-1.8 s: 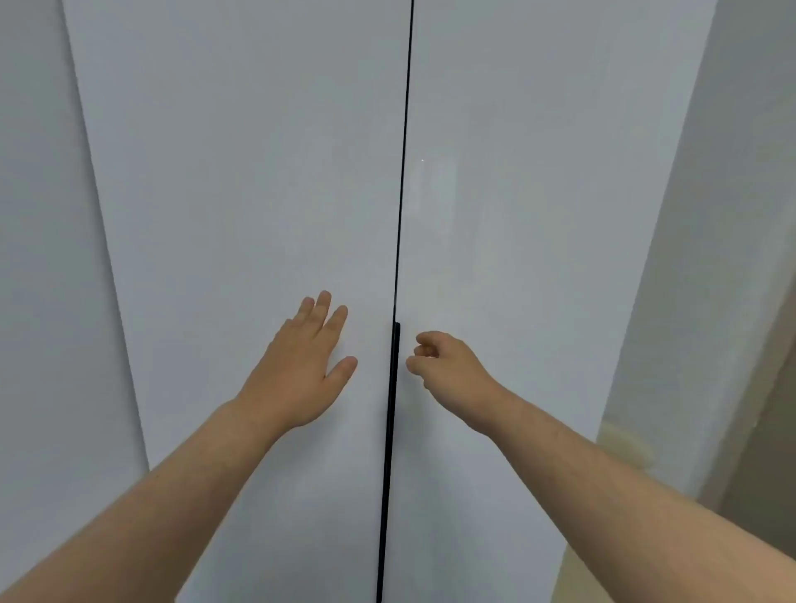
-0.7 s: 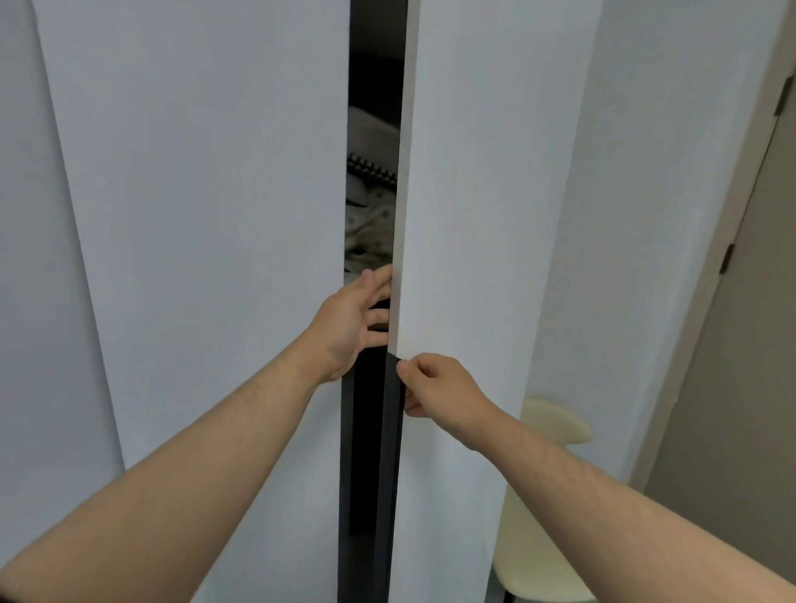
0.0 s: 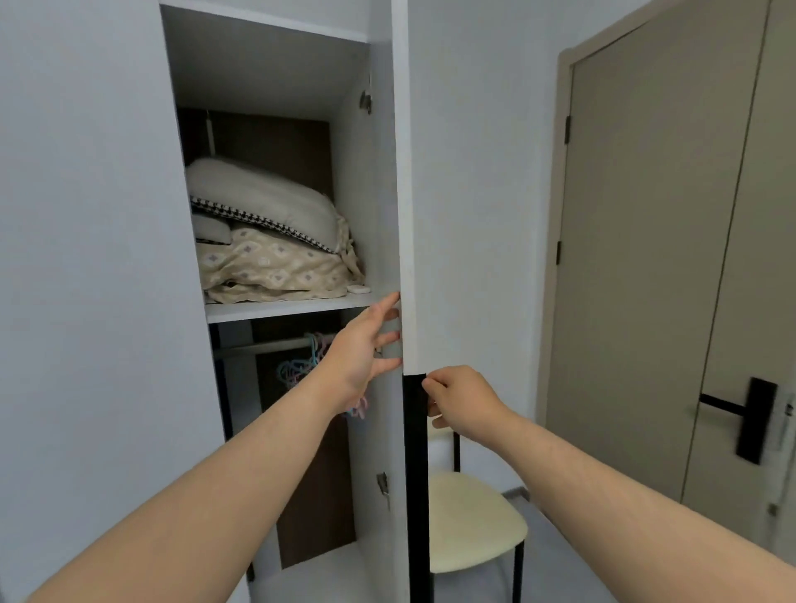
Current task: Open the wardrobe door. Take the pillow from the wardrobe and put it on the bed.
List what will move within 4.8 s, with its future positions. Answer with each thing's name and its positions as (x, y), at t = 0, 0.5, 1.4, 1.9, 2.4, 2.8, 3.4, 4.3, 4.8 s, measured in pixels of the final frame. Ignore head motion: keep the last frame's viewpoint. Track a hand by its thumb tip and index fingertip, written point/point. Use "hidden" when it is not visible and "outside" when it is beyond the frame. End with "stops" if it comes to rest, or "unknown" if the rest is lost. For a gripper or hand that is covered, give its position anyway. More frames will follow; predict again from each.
white wardrobe door with black handle: (393, 298) (424, 302) (378, 222) stops
plain white wardrobe door: (99, 311) (99, 311) (99, 311) (67, 234) (30, 227) outside outside outside outside
left hand: (382, 303)/(401, 292) (462, 310)/(470, 297) (194, 292)/(146, 260) (205, 299)/(149, 263) (139, 325)/(79, 281) outside outside (91, 235)/(91, 212) (247, 199)/(235, 179)
right hand: (429, 382)/(428, 407) (493, 378)/(483, 393) (254, 331)/(253, 296) (266, 362)/(262, 322) (237, 329)/(247, 305) outside outside (209, 222)/(219, 197) (312, 216)/(321, 211)

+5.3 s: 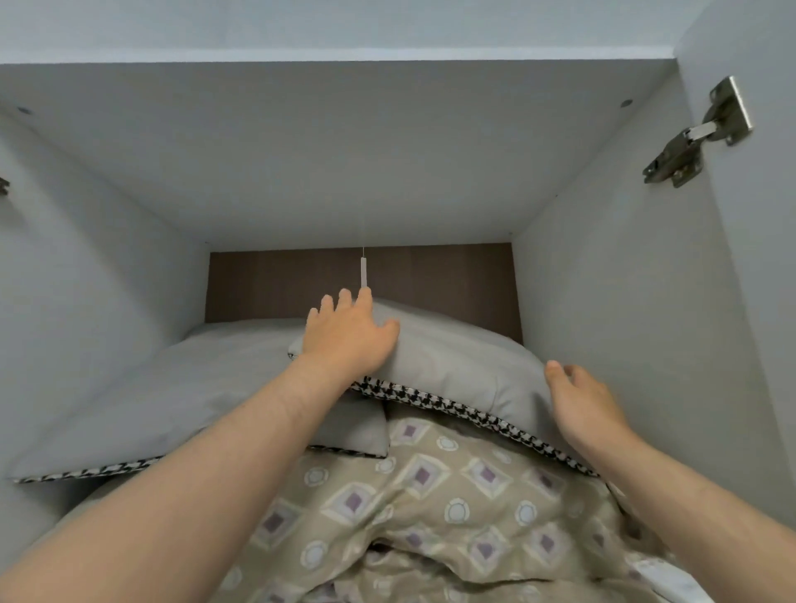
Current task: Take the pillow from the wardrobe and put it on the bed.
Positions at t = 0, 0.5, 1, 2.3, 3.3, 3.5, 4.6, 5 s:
gray pillow with houndstooth trim: (448, 373) (440, 371) (431, 332) hidden hidden hidden hidden hidden
left hand: (388, 319)/(360, 295) (383, 345)/(337, 351) (355, 331)/(314, 320) unknown
right hand: (553, 361)/(555, 379) (508, 370)/(537, 387) (523, 368)/(548, 370) unknown

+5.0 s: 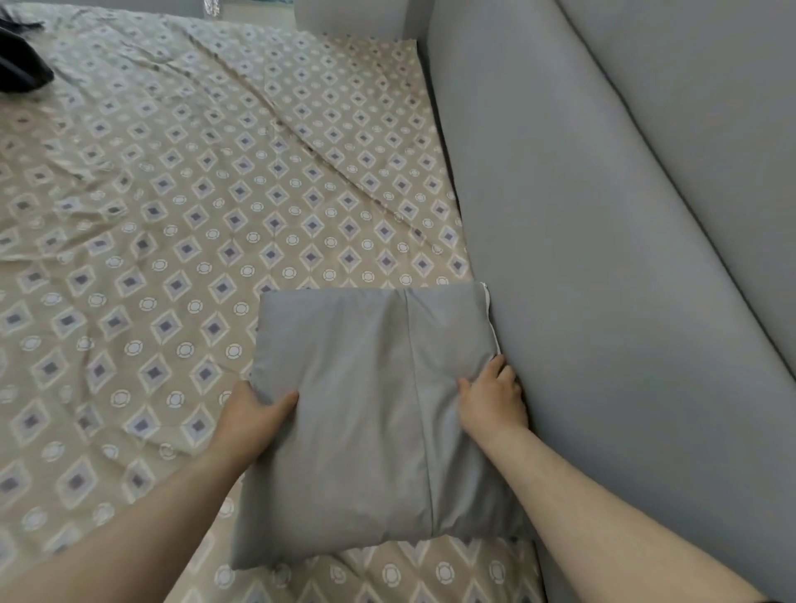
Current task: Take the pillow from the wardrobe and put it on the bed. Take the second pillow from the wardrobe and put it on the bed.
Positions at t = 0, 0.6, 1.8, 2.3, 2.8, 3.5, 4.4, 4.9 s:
gray pillow with houndstooth trim: (377, 420) (373, 419) outside stops
left hand: (295, 392)/(263, 385) (338, 391)/(305, 338) unknown
right hand: (462, 379)/(505, 356) (411, 378)/(439, 340) unknown

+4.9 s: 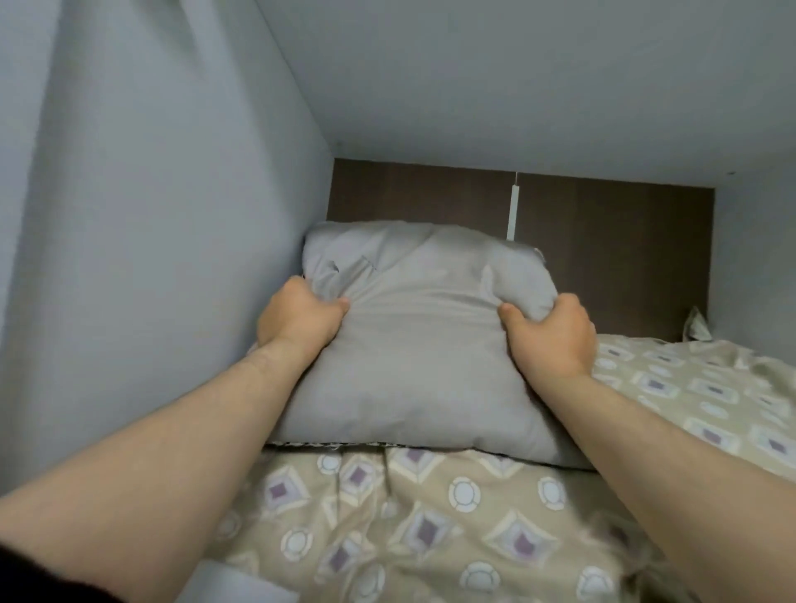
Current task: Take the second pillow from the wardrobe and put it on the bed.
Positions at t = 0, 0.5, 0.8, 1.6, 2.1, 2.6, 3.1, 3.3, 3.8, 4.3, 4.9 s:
gray pillow with houndstooth trim: (423, 336) (727, 260) hidden hidden hidden hidden hidden hidden hidden hidden hidden
left hand: (344, 298)/(312, 300) (396, 171)/(259, 150) unknown
right hand: (506, 301)/(545, 310) outside unknown

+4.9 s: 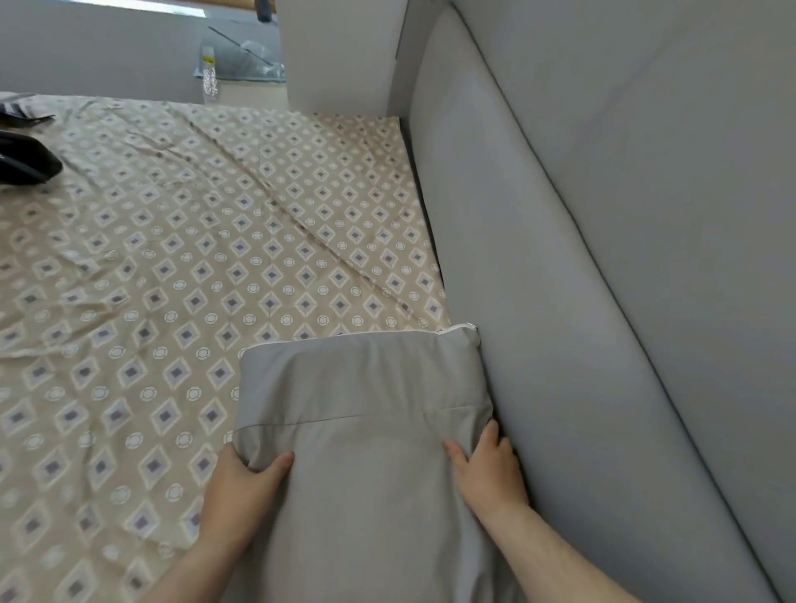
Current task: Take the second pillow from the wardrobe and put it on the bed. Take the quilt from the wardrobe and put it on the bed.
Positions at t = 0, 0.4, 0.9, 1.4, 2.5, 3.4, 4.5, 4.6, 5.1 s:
gray pillow with houndstooth trim: (367, 472) (366, 458) (361, 465) (354, 447) stops
left hand: (290, 455)/(257, 446) (336, 453)/(314, 402) (332, 432)/(309, 380) (130, 243)/(166, 210) unknown
right hand: (448, 440)/(497, 424) (409, 434)/(428, 391) (408, 417)/(428, 381) (506, 295)/(504, 260) unknown

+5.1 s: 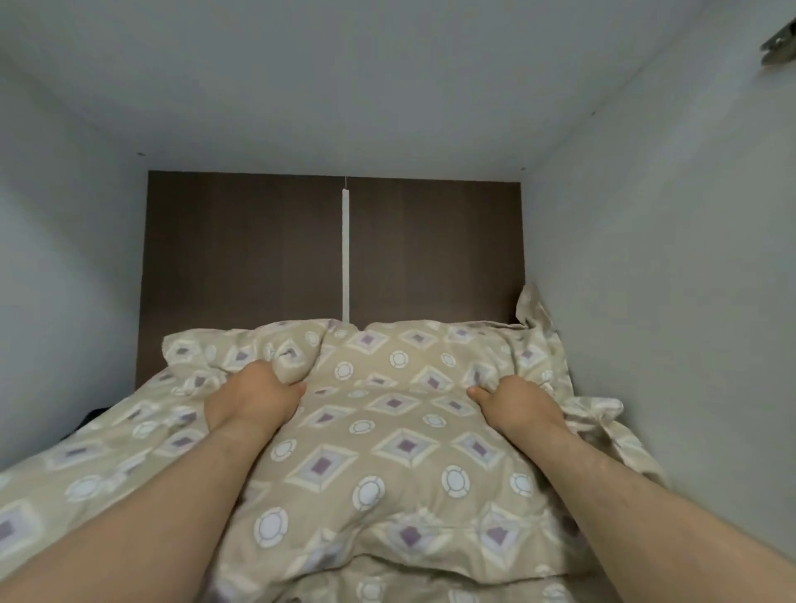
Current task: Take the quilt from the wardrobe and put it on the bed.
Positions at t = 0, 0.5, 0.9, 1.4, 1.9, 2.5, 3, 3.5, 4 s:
beige diamond-patterned quilt: (379, 441) (358, 397) (178, 361) hidden hidden hidden hidden hidden hidden
left hand: (304, 375)/(278, 384) (235, 286)/(214, 306) outside unknown
right hand: (472, 382)/(499, 402) (481, 338)/(518, 368) (483, 96)/outside unknown

